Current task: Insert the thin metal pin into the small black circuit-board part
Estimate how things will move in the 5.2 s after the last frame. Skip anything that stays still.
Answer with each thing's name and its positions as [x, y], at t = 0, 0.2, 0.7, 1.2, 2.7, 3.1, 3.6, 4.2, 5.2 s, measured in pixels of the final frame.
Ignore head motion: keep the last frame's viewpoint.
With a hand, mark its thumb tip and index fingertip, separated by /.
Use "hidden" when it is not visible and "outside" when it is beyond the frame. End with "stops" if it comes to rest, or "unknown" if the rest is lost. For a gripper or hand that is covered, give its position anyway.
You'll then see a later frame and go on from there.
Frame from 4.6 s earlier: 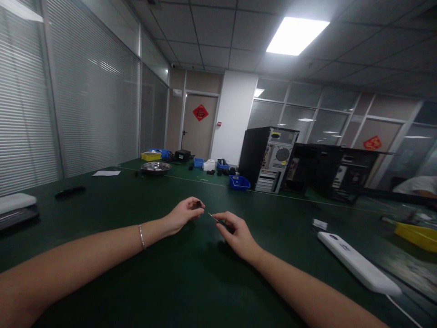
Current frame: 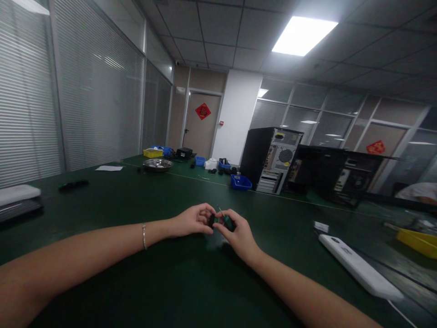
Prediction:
small black circuit-board part: [212, 220] [212, 219] [213, 218] [214, 218] [208, 213] [208, 216] [207, 217] [208, 214] [202, 201]
left hand: [212, 235]/[217, 216] [213, 232]/[216, 214] [214, 233]/[215, 214] [217, 223]/[221, 219] [207, 216]/[212, 210] [207, 215]/[211, 213] [207, 217]/[212, 215] [207, 214]/[210, 210] [205, 208]/[207, 203]

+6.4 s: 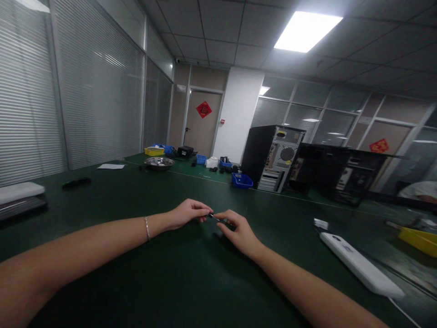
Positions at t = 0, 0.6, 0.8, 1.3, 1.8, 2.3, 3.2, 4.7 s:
green-handled screwdriver with thin metal shaft: [226, 222] [225, 221] [226, 223] [226, 220] [226, 220] [219, 236] [229, 219] [227, 220]
small black circuit-board part: [210, 215] [210, 213] [210, 213] [201, 213] [205, 218] [202, 222] [213, 230] [209, 220]
left hand: [210, 213]/[213, 212] [210, 212]/[214, 212] [210, 212]/[214, 213] [210, 217]/[209, 217] [214, 222]/[211, 226] [205, 231]/[210, 227] [213, 228]/[216, 222] [213, 234]/[219, 216]
right hand: [220, 225]/[214, 218] [220, 225]/[214, 218] [219, 225]/[215, 219] [221, 222]/[215, 214] [221, 221]/[216, 215] [212, 242]/[207, 237] [222, 220]/[219, 220] [219, 224]/[217, 221]

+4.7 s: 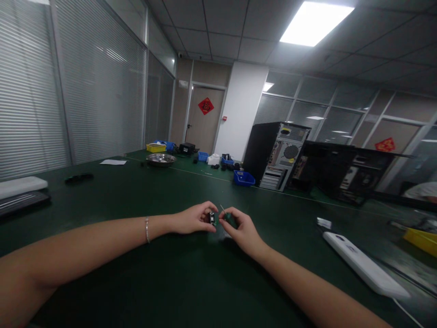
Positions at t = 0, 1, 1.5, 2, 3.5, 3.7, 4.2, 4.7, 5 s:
small black circuit-board part: [212, 218] [215, 217] [216, 217] [217, 218] [216, 218] [216, 217] [216, 216] [183, 178] [142, 168]
left hand: [216, 232]/[222, 214] [216, 229]/[223, 217] [221, 228]/[226, 219] [221, 228]/[225, 220] [216, 221]/[219, 213] [216, 221]/[220, 213] [217, 223]/[223, 215] [183, 178]/[186, 176] [145, 162]/[146, 163]

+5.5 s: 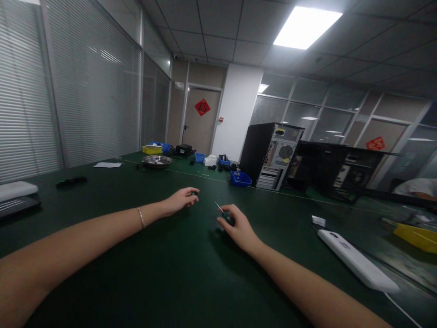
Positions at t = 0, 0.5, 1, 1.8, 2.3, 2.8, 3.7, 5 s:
small black circuit-board part: [193, 194] [207, 212] [207, 212] [207, 214] [205, 209] [209, 207] [209, 211] [205, 219]
left hand: [198, 198]/[200, 193] [209, 218]/[214, 212] [207, 211]/[212, 209] [206, 213]/[211, 213] [207, 208]/[203, 203] [206, 207]/[212, 205] [206, 210]/[212, 208] [210, 223]/[211, 219]

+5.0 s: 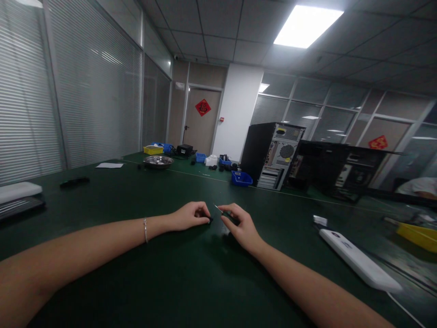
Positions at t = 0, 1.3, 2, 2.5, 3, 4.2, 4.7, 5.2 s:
green-handled screwdriver with thin metal shaft: [229, 216] [217, 226] [223, 220] stops
small black circuit-board part: [206, 218] [204, 223] [210, 219] [209, 218] [211, 218] [212, 219] [196, 187] [151, 171]
left hand: [211, 222]/[212, 218] [204, 235]/[212, 221] [211, 232]/[215, 214] [211, 232]/[214, 214] [213, 232]/[214, 215] [217, 219]/[219, 214] [197, 189]/[199, 186] [153, 173]/[158, 169]
right hand: [224, 217]/[219, 209] [211, 233]/[212, 227] [217, 223]/[215, 217] [217, 225]/[215, 218] [216, 224]/[213, 216] [218, 224]/[214, 216] [219, 223]/[215, 209] [219, 224]/[216, 212]

